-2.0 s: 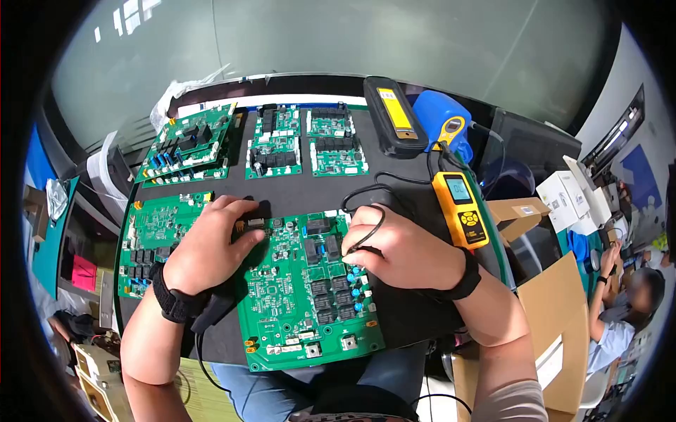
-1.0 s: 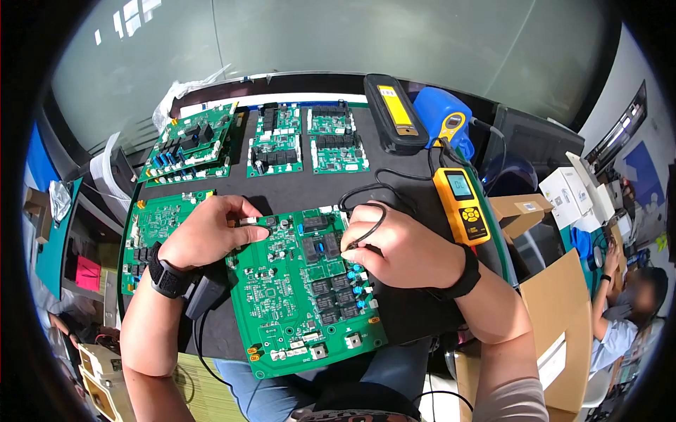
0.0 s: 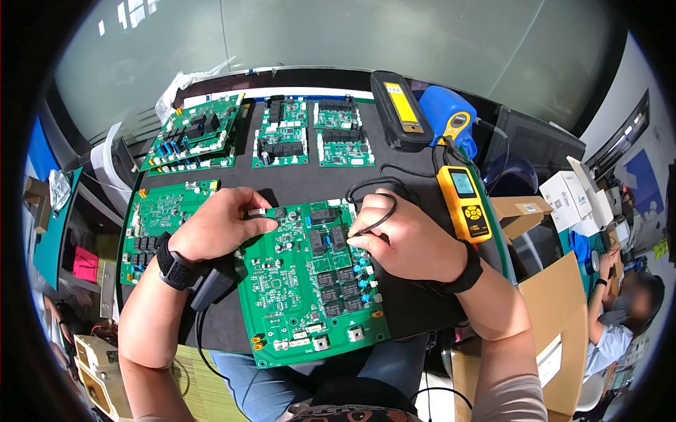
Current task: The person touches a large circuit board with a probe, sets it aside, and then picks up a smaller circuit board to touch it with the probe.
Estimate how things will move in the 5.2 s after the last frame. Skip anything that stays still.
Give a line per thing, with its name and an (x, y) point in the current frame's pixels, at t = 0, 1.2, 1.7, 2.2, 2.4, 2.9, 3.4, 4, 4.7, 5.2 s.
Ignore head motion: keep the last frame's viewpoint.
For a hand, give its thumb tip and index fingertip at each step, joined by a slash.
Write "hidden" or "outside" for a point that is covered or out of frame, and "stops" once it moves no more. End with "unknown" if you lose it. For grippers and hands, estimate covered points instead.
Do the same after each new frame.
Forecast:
black wire probe: (368, 229) (367, 228) (367, 228) (368, 227) (367, 227) (366, 227) (367, 230) (375, 220) (374, 242) (372, 244)
right hand: (358, 244)/(363, 243) (355, 245)/(355, 242) (355, 244)/(355, 241) (356, 243)/(356, 241) (355, 244)/(355, 241) (356, 246)/(360, 240) (358, 246)/(360, 242) (361, 241)/(369, 240) (363, 258)/(362, 250) (361, 257)/(362, 251)

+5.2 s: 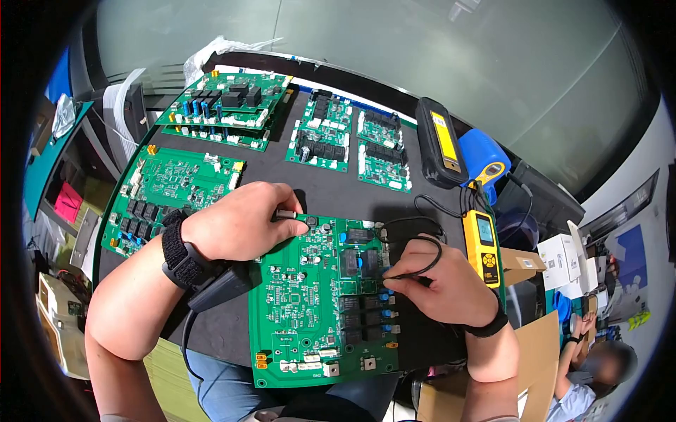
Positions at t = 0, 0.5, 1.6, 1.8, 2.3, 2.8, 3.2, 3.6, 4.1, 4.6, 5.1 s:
black wire probe: (407, 275) (407, 275) (406, 274) (408, 275) (409, 275) (409, 274) (408, 274) (407, 271) (411, 273) (420, 257) (425, 230)
right hand: (392, 286)/(395, 280) (394, 283)/(395, 279) (392, 286)/(393, 279) (395, 285)/(396, 279) (396, 285)/(397, 279) (396, 285)/(395, 278) (395, 285)/(395, 279) (393, 287)/(394, 279) (395, 287)/(395, 281) (403, 276)/(421, 280) (406, 247)/(404, 238)

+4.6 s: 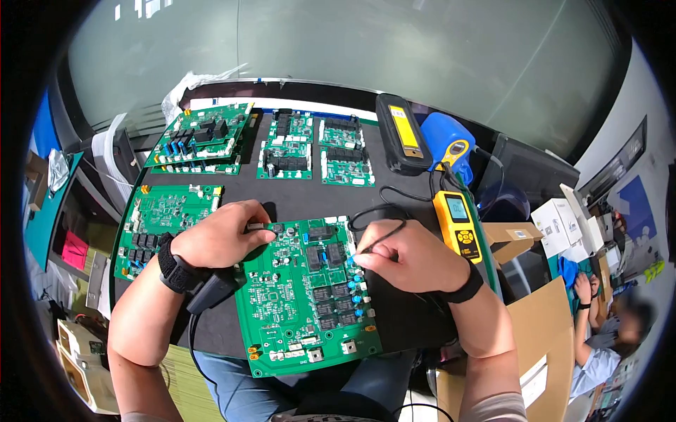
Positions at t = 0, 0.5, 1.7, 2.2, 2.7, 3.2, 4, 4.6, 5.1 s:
black wire probe: (375, 243) (376, 217) (374, 215) (370, 213) stops
left hand: (271, 237)/(262, 223) (270, 236)/(264, 226) (276, 246)/(274, 232) stops
right hand: (360, 262)/(381, 264) (360, 235)/(357, 228) (361, 232)/(362, 231) (356, 228)/(359, 226) (353, 230)/(357, 226) (349, 232)/(355, 231) (355, 231)/(362, 230) (354, 232)/(358, 231) (351, 232)/(356, 229)

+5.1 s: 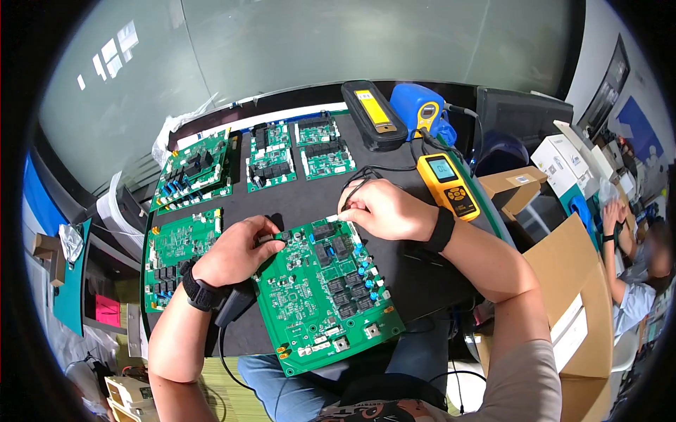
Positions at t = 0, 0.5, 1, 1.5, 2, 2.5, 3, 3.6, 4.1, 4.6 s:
black wire probe: (351, 195) (350, 196) (351, 196) (350, 195) (349, 195) (352, 196) (365, 197) (360, 209) stops
right hand: (343, 218)/(347, 213) (345, 220)/(350, 215) (345, 219)/(349, 215) (346, 218)/(350, 215) (345, 215)/(348, 215) (346, 216)/(349, 216) (353, 221)/(360, 220) (352, 233)/(357, 227) stops

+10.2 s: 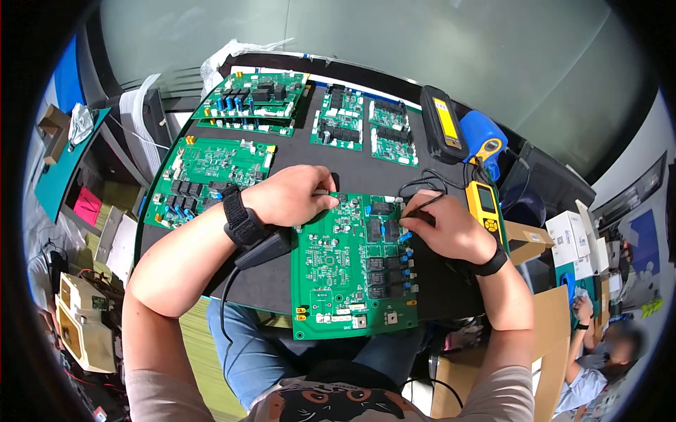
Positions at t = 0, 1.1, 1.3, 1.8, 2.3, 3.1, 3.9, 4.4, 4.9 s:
large green circuit board: (354, 265) (341, 232) stops
black wire probe: (419, 207) (376, 207) (390, 217) (399, 234) (384, 252) (378, 253) (377, 257) stops
left hand: (334, 205)/(327, 195) (321, 169)/(320, 159) (323, 172)/(323, 162) (322, 175)/(322, 164) stops
right hand: (406, 222)/(408, 215) (357, 229)/(357, 225) (370, 237)/(368, 228) (382, 254)/(381, 248) (367, 272)/(367, 265) (362, 268)/(361, 266) stops

